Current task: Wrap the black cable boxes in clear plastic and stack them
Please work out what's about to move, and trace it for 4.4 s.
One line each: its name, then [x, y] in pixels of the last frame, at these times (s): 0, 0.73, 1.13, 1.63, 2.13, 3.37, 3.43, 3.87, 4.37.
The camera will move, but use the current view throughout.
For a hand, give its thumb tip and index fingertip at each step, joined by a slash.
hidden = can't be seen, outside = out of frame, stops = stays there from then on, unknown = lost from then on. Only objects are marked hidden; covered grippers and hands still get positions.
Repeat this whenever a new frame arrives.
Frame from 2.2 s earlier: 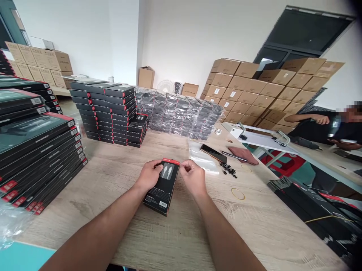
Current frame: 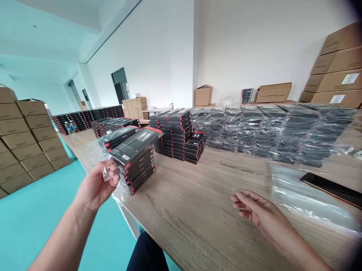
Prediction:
black cable box with red stripe: [136, 145] [144, 140] stops
black cable box with red stripe: [195, 137] [195, 137] [197, 138] [244, 188] [227, 226] [236, 235] [238, 238] [267, 253] [271, 255]
clear plastic sleeve: [132, 148] [144, 140] stops
clear plastic sleeve: hidden hidden hidden hidden hidden hidden hidden [279, 189] [318, 188]
right hand: [237, 192]/[233, 195] [229, 197]/[227, 202] [228, 201]/[237, 215] [259, 191]/[251, 189] [286, 196]/[283, 204] unknown

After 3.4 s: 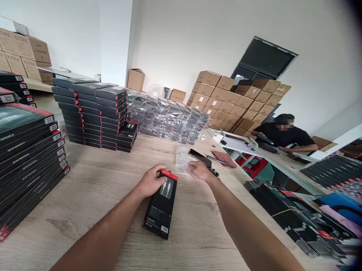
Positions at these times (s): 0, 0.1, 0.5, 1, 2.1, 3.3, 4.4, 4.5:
black cable box with red stripe: [162, 203] [163, 205] [179, 204] [180, 204] [154, 204] [152, 214] [152, 202] [152, 201]
clear plastic sleeve: hidden hidden [185, 161] [202, 157] [161, 167] [164, 169] [163, 162] [163, 161]
left hand: [167, 180]/[168, 168] [170, 181]/[173, 170] [188, 186]/[194, 181] [187, 184]/[190, 176] [161, 174]/[162, 179] [163, 189]/[156, 176] [160, 178]/[161, 168] [159, 177]/[162, 169]

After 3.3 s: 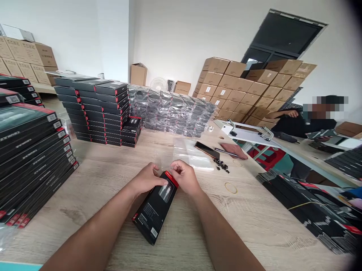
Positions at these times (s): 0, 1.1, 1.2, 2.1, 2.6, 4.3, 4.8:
black cable box with red stripe: [156, 206] [155, 194] [155, 194] [152, 193] [153, 188] [167, 168] [182, 162]
clear plastic sleeve: [167, 163] [166, 155] [166, 155] [166, 156] [166, 152] [166, 172] [178, 168]
left hand: [167, 182]/[160, 169] [164, 171]/[164, 161] [163, 170]/[165, 162] [163, 170]/[164, 164] [160, 166]/[161, 159] [164, 181]/[165, 173] [178, 180]/[173, 183]
right hand: [171, 169]/[170, 167] [174, 165]/[167, 165] [174, 165]/[168, 163] [177, 168]/[177, 169] [178, 168]/[176, 170] [176, 168]/[174, 160] [199, 154]/[196, 157]

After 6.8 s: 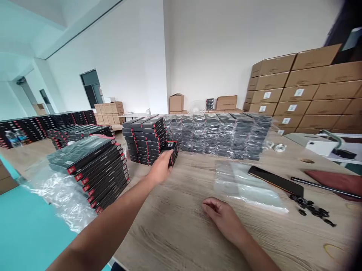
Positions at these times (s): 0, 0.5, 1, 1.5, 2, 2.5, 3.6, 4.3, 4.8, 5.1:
black cable box with red stripe: [170, 148] [203, 175] [211, 200] [198, 225] [195, 221] [194, 221] [196, 234] [200, 229] [199, 230] [191, 223]
clear plastic sleeve: hidden hidden hidden hidden [225, 181] hidden [220, 195] [223, 183] [216, 189] [212, 187]
left hand: [170, 167]/[174, 151] [193, 181]/[197, 170] [194, 179]/[208, 186] [205, 194]/[208, 194] [195, 198]/[198, 189] [195, 199]/[202, 190] [209, 207]/[217, 206] [211, 200]/[216, 203] [211, 198]/[214, 201] [204, 192]/[209, 195]
right hand: [202, 204]/[203, 209] [220, 190]/[214, 188] [230, 189]/[224, 190] [221, 198]/[217, 201] [224, 186]/[227, 188] unknown

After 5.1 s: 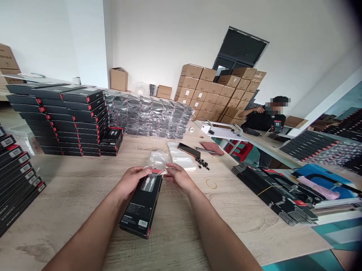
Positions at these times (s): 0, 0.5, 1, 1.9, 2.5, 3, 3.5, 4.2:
black cable box with red stripe: [142, 203] [146, 202] [146, 200] [145, 210] [146, 205] [146, 203] [144, 200] [147, 194]
left hand: [153, 170]/[156, 171] [152, 171]/[152, 173] [152, 170]/[152, 172] [155, 181]/[153, 173] [155, 177]/[148, 171] [155, 178]/[152, 169] [151, 176]/[151, 170] [148, 169]/[149, 164]
right hand: [168, 166]/[168, 164] [159, 171]/[159, 169] [161, 172]/[159, 164] [165, 166]/[164, 167] [163, 170]/[160, 170] [161, 169]/[159, 170] [166, 170]/[164, 172] [164, 170]/[163, 171]

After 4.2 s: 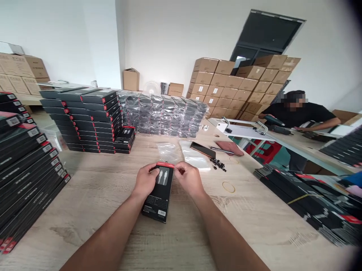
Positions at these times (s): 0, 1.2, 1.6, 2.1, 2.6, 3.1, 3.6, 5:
black cable box with red stripe: [158, 192] [175, 178] [174, 174] [171, 176] [184, 171] [187, 169] [116, 190] [75, 201]
clear plastic sleeve: [167, 155] [175, 170] [174, 173] [172, 179] [183, 175] [184, 174] [112, 197] [72, 204]
right hand: [176, 169]/[174, 171] [183, 185]/[179, 175] [179, 186]/[175, 175] [181, 186]/[177, 168] [198, 160]/[196, 163] [204, 157]/[198, 162] [174, 170]/[173, 173] [169, 174]/[171, 183]

